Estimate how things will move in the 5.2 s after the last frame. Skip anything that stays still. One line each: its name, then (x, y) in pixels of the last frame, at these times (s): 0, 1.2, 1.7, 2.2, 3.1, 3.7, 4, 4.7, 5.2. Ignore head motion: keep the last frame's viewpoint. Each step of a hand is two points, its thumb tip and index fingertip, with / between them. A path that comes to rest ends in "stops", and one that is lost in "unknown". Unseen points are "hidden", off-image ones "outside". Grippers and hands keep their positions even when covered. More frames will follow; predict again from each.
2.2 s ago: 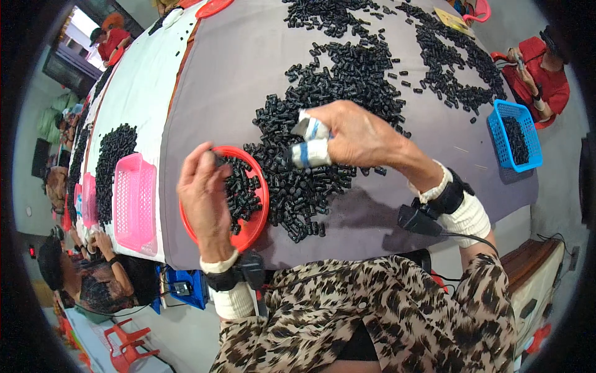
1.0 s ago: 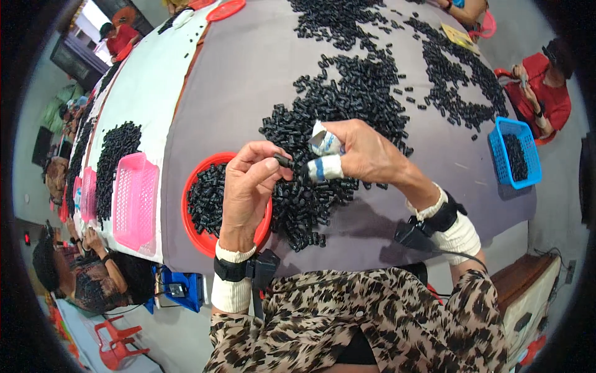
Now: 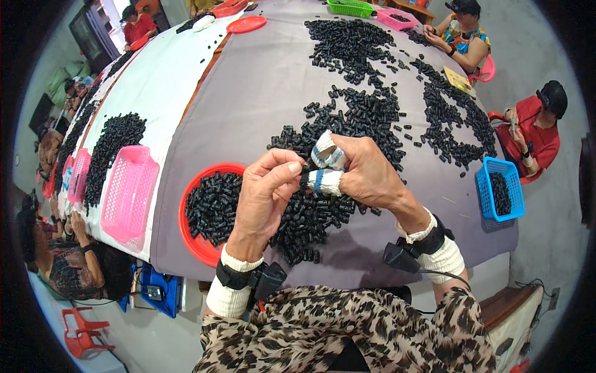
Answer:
small blade with cloth-wrapped handle: (326, 153) (354, 155) (339, 163) (338, 152) (328, 166) (324, 173) (331, 165) (327, 170) (328, 169)
small black plastic cylinder: (304, 171) (328, 170) (315, 166) (311, 168) (318, 178) stops
left hand: (294, 166)/(295, 159) (315, 172)/(320, 164) (302, 156)/(315, 149) (297, 159)/(312, 146) (307, 166)/(318, 155) (308, 167)/(317, 155) (303, 167)/(316, 154) (308, 170)/(318, 157) (308, 170)/(318, 158)
right hand: (312, 180)/(322, 164) (335, 175)/(332, 162) (320, 179)/(322, 152) (323, 188)/(327, 161) (319, 195)/(329, 179) (325, 189)/(328, 178) (321, 197)/(327, 180) (321, 195)/(332, 180) (321, 195)/(333, 180)

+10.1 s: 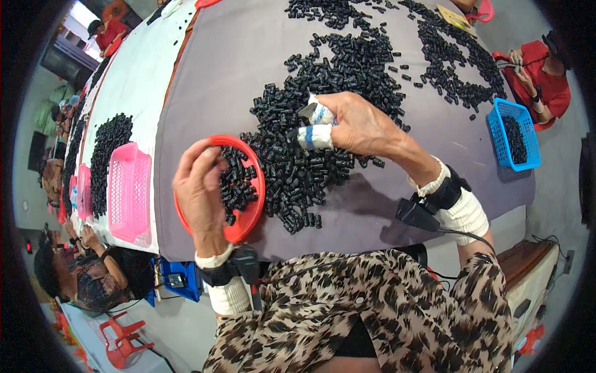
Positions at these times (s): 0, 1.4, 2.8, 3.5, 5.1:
small blade with cloth-wrapped handle: (313, 111) (320, 205) (311, 106) (329, 130) (335, 72)
small black plastic cylinder: hidden hidden hidden (295, 152) (273, 98)
handful of black plastic cylinders: (300, 218) (306, 205) hidden hidden hidden
left hand: (212, 146)/(212, 135) (304, 223)/(297, 190) (311, 140)/(316, 128) (299, 155)/(298, 146) (246, 96)/(269, 78)
right hand: (311, 136)/(329, 127) (328, 214)/(320, 207) (317, 121)/(315, 116) (338, 143)/(331, 143) (330, 92)/(326, 92)

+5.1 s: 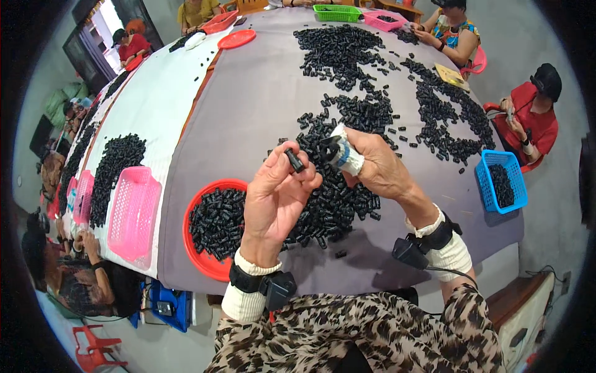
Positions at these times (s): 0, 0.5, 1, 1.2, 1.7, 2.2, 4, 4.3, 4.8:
small blade with cloth-wrapped handle: (339, 142) (327, 165) (325, 165) (324, 169) (322, 175) (330, 174) (331, 169) (331, 167) (322, 168)
small black plastic cylinder: (294, 160) (307, 172) (313, 178) (315, 182) (314, 186) (315, 182) (319, 177) (315, 180) (306, 181)
left hand: (274, 156)/(291, 144) (290, 163)/(304, 151) (299, 167)/(311, 158) (301, 169)/(315, 161) (304, 171)/(314, 165) (303, 170)/(314, 162) (313, 179)/(318, 165) (306, 175)/(314, 160) (294, 179)/(303, 160)
right hand: (335, 157)/(331, 157) (313, 195)/(322, 180) (315, 199)/(323, 179) (316, 203)/(325, 183) (314, 205)/(324, 188) (323, 195)/(330, 185) (321, 201)/(326, 184) (319, 198)/(326, 181) (307, 197)/(319, 182)

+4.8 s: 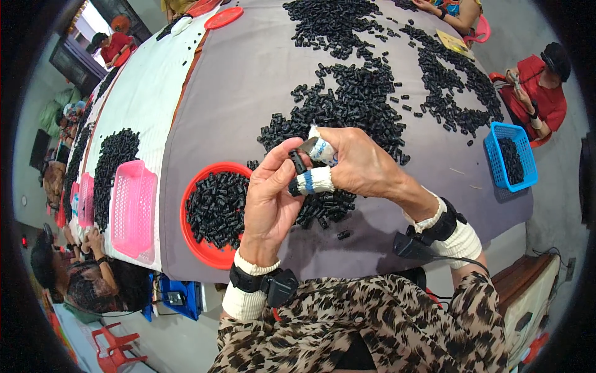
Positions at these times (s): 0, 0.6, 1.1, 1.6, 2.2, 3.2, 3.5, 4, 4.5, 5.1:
small blade with cloth-wrapped handle: (315, 146) (319, 148) (318, 148) (318, 152) (314, 160) (314, 164) (318, 161) (316, 153) (317, 159) (319, 152)
small black plastic cylinder: (298, 162) (298, 161) (299, 163) (303, 164) (307, 173) (306, 177) (303, 171) (296, 175) (303, 166) (301, 165)
left hand: (283, 161)/(293, 138) (285, 158)/(293, 139) (282, 153)/(297, 139) (288, 156)/(299, 143) (293, 159)/(304, 148) (292, 162)/(302, 152) (290, 160)/(302, 149) (283, 168)/(290, 153) (291, 168)/(293, 155) (289, 163)/(295, 152)
right hand: (299, 181)/(313, 162) (305, 175)/(313, 159) (303, 175)/(311, 164) (306, 186)/(318, 168) (309, 189)/(318, 173) (310, 192)/(319, 174) (311, 189)/(323, 175) (304, 191)/(312, 170) (303, 188)/(306, 158) (302, 184)/(308, 155)

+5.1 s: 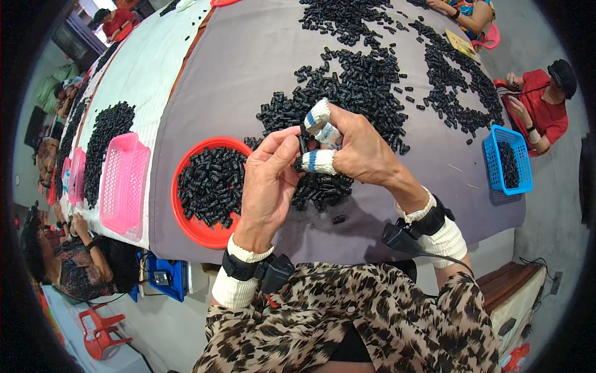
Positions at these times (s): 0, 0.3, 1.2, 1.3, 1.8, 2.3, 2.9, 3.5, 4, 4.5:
small blade with cloth-wrapped handle: (323, 131) (323, 127) (316, 139) (317, 141) (306, 129) (339, 127) (330, 119) (321, 104) (327, 117) (324, 122)
small black plastic cylinder: (303, 143) (301, 143) (308, 152) (309, 153) hidden hidden hidden hidden hidden hidden
small black plastic cylinder: (339, 219) (339, 219) (339, 219) (339, 219) (339, 219) (324, 190) (297, 140) (280, 122) (287, 120) (303, 131)
left hand: (291, 140)/(298, 129) (290, 144)/(297, 128) (296, 144)/(306, 127) (296, 145)/(307, 127) (212, 157)/(209, 142) (340, 226)/(339, 214) (302, 147)/(304, 132) (282, 120)/(285, 104) (272, 116)/(286, 102) (278, 126)/(295, 111)
right hand: (303, 162)/(311, 133) (303, 162)/(312, 131) (307, 170)/(321, 151) (308, 168)/(321, 150) (318, 151)/(327, 144) (335, 150)/(343, 144) (323, 139)/(332, 134) (309, 127)/(307, 119) (306, 143)/(316, 130) (307, 160)/(314, 133)

